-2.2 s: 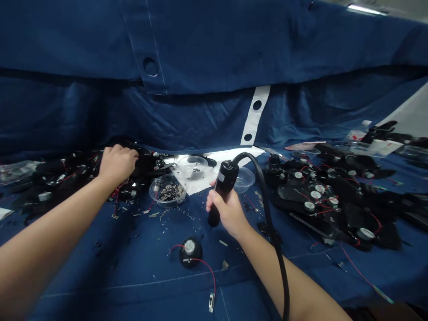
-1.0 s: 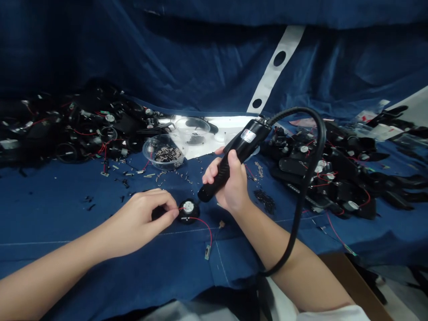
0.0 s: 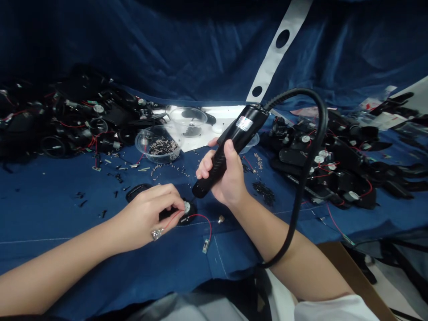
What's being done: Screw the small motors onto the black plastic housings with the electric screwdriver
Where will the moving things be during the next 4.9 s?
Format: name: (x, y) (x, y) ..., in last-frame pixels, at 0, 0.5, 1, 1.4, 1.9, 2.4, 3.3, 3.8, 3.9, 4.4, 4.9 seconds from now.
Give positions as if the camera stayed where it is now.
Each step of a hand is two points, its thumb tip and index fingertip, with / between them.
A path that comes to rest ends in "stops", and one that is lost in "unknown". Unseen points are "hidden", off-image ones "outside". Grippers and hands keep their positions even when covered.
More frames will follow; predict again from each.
black electric screwdriver: (229, 152) (223, 154) (220, 154) (221, 153) (223, 152) (226, 153) (332, 133) (310, 138) (305, 138) hidden hidden
black plastic housing: (142, 194) (144, 215) (161, 223) (160, 223) (160, 222) (161, 222) (157, 221) stops
left hand: (182, 211)/(185, 214) (140, 226)/(168, 198) (178, 237)/(171, 219) (169, 234)/(177, 223) (170, 233)/(175, 223) (174, 233)/(176, 225) (194, 190)/(196, 195) (202, 188)/(200, 192) (200, 181)/(195, 186) (167, 213)/(171, 198) (168, 216)/(176, 201)
right hand: (227, 136)/(209, 145) (225, 141)/(205, 149) (225, 139)/(206, 148) (222, 140)/(204, 148) (222, 141)/(204, 149) (220, 143)/(203, 150) (360, 118)/(320, 122) (332, 117)/(299, 124) (327, 113)/(292, 122) (339, 106)/(261, 126) unknown

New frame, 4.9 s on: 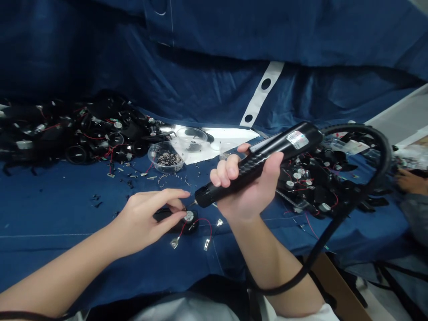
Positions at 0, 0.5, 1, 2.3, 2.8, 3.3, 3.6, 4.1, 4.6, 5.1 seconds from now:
black electric screwdriver: (255, 166) (258, 166) (214, 166) (211, 169) (200, 170) (197, 283) (197, 283) (213, 280) (267, 238) (224, 210)
black plastic housing: (167, 218) (167, 218) (172, 218) (178, 218) (179, 219) (183, 215) (180, 215) (180, 216) (175, 218) (184, 224)
left hand: (181, 210)/(190, 197) (177, 211)/(186, 201) (181, 212)/(181, 211) (189, 232)/(181, 216) (189, 234)/(182, 218) (184, 235)/(189, 219) (179, 231)/(190, 214) (179, 232)/(191, 208) (180, 225)/(193, 218) (189, 219)/(192, 220)
right hand: (284, 145)/(241, 150) (289, 146)/(242, 151) (199, 163)/(190, 164) (218, 169)/(190, 160) (217, 165)/(169, 167) (231, 167)/(182, 205) (232, 199)/(214, 200) (203, 268)/(198, 280) (235, 213)/(236, 202) (225, 195)/(212, 193)

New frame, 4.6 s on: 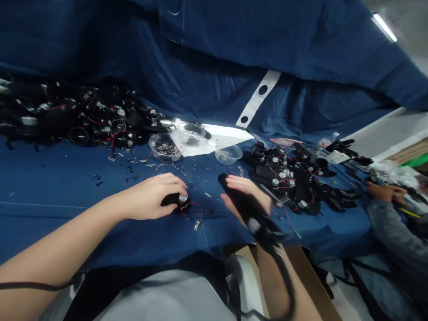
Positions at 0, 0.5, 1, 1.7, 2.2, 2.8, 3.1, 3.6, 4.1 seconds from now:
black electric screwdriver: (247, 210) (215, 197) (208, 195) (216, 196) stops
small motor with red wires on a round black base: (183, 200) (187, 203) (185, 201) (180, 196) (181, 198) (171, 190) (192, 211) (197, 241) (196, 239)
black plastic housing: (171, 200) (179, 205) (175, 198) (169, 195) (170, 197) (163, 202) (166, 226) (166, 276) (169, 274)
left hand: (175, 205)/(187, 200) (184, 200)/(186, 203) (186, 200)/(185, 198) (180, 205)/(186, 189) (181, 208)/(185, 191) (165, 194)/(175, 182) (179, 236)/(186, 193) (155, 235)/(166, 237) (158, 231)/(169, 238)
right hand: (224, 196)/(226, 186) (217, 186)/(205, 183) (221, 190)/(201, 182) (185, 213)/(192, 180) (193, 184)/(193, 194) (209, 192)/(208, 193) (185, 279)/(204, 186) (204, 317)/(206, 221) (205, 306)/(203, 223)

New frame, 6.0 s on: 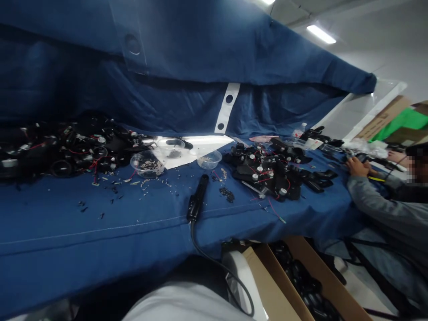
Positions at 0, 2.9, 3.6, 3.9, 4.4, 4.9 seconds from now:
black electric screwdriver: (198, 198) (198, 198) (198, 198) (198, 198) (198, 187) (193, 181)
small motor with red wires on a round black base: hidden (13, 196) (148, 203) (148, 203) (148, 203) (148, 209)

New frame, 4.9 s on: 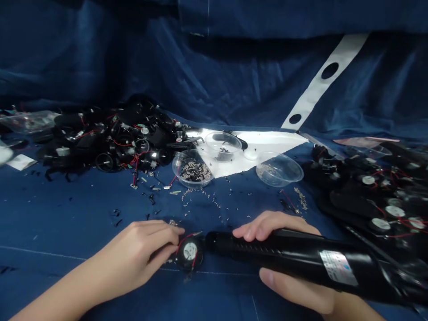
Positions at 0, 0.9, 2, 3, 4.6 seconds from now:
black electric screwdriver: (298, 257) (289, 248) (297, 262) (292, 285) (295, 298)
small motor with red wires on a round black base: (190, 252) (192, 253) (176, 267) (179, 264) (176, 277)
left hand: (174, 246)/(180, 249) (172, 254)/(177, 263) (142, 253)/(156, 252) (165, 276)/(169, 275) (148, 292)/(166, 287)
right hand: (263, 267)/(259, 243) (258, 263)/(257, 235) (269, 288)/(266, 247) (261, 304)/(261, 276) outside/(255, 280)

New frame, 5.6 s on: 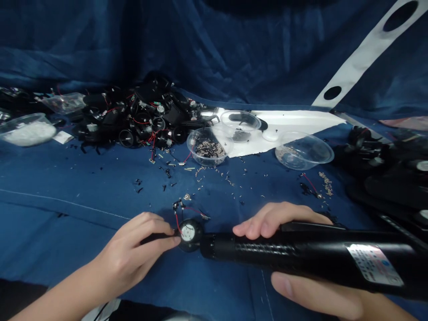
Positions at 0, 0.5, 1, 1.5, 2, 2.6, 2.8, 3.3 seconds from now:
black electric screwdriver: (312, 252) (313, 251) (332, 251) (323, 208) (314, 203) (297, 212) (292, 213) (296, 218)
left hand: (163, 239)/(182, 241) (168, 238)/(182, 244) (161, 245)/(183, 231) (192, 192)/(195, 201) (193, 187)/(195, 194) (161, 236)/(166, 226) (189, 269)/(199, 281) (220, 297)/(237, 315)

